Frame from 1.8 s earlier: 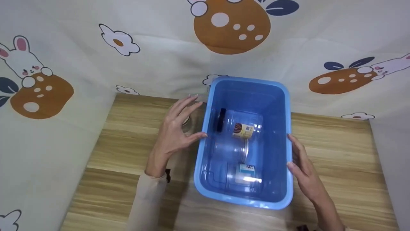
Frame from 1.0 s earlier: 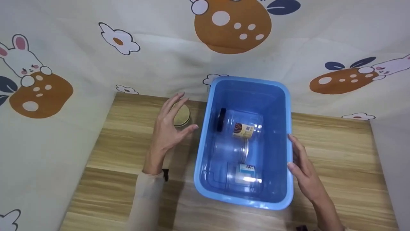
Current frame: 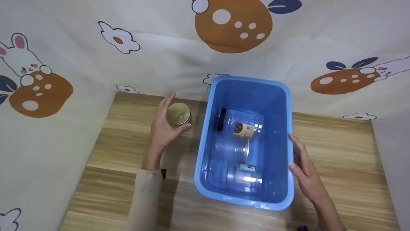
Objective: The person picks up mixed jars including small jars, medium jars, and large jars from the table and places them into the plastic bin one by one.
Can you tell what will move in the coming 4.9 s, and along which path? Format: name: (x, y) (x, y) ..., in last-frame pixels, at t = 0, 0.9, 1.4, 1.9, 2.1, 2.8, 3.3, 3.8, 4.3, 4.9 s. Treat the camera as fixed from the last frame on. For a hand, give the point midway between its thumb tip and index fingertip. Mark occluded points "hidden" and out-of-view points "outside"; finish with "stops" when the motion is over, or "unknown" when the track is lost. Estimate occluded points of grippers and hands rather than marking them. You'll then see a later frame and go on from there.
left hand: (181, 111) (177, 110) (178, 112) (178, 113) (178, 114) (177, 116) (176, 114) stops

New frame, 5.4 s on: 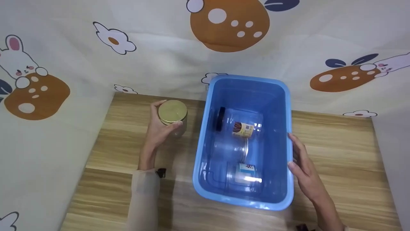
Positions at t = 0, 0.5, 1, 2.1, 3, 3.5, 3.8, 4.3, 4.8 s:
clear jar with gold lid: (174, 116) (173, 116) (171, 115) (177, 117) (188, 114) (200, 113) (206, 116) (216, 118) (226, 119)
left hand: (172, 114) (172, 113) (171, 112) (178, 112) (196, 113) (207, 114) (215, 118) (228, 121) (237, 121)

